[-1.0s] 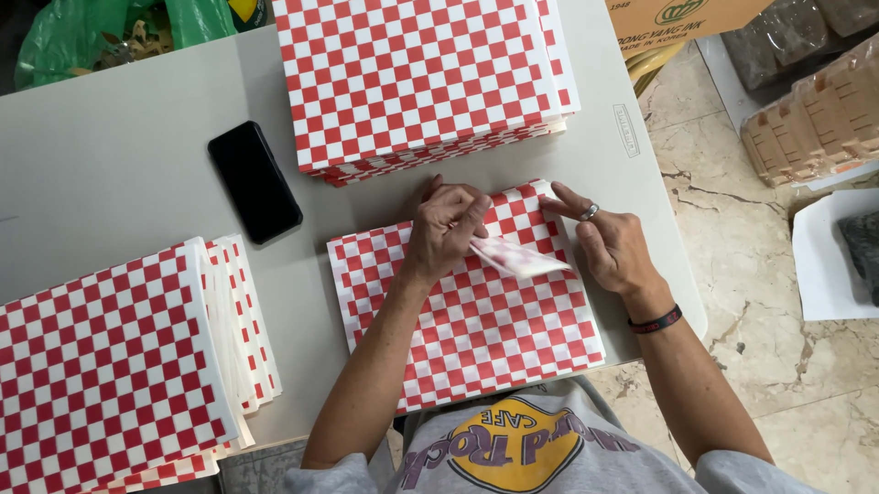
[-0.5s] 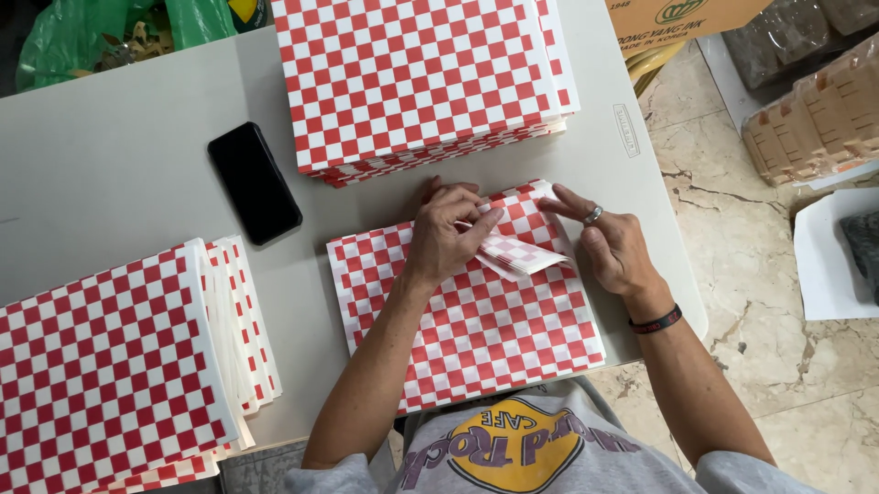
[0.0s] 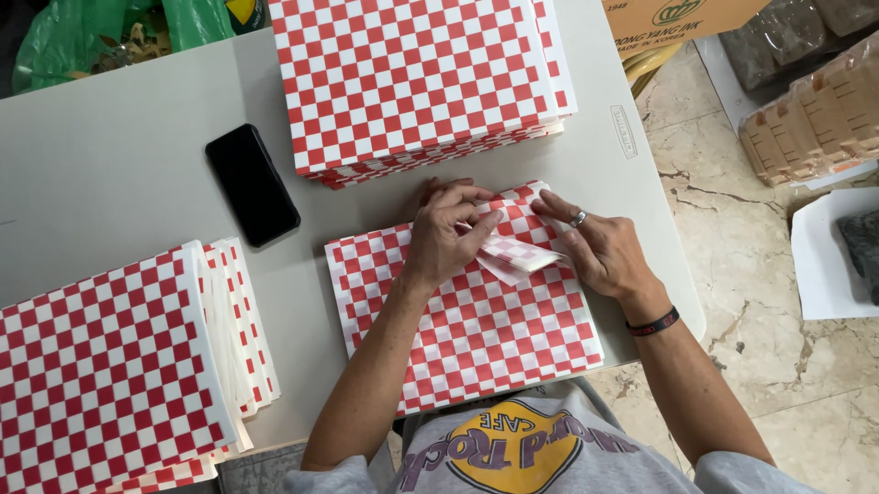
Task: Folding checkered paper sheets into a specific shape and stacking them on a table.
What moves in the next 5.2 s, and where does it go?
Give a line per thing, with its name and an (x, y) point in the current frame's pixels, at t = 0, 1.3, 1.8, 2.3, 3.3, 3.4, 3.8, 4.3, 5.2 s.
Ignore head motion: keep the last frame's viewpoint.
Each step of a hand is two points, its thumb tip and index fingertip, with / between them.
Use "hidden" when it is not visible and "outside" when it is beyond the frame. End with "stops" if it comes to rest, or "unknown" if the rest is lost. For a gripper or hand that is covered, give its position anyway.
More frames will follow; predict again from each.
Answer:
left hand: (501, 217)/(480, 234) (500, 215)/(479, 235) (502, 216)/(487, 212) (498, 214)/(479, 233) (495, 211)/(486, 236) (498, 212)/(483, 239) (498, 218)/(482, 216) (498, 212)/(479, 234) (491, 206)/(482, 224)
right hand: (567, 232)/(542, 188) (570, 228)/(547, 184) (573, 234)/(556, 182) (553, 244)/(537, 190) (576, 226)/(551, 180) (570, 229)/(547, 183) (583, 228)/(556, 178) (569, 236)/(540, 189) (593, 220)/(567, 170)

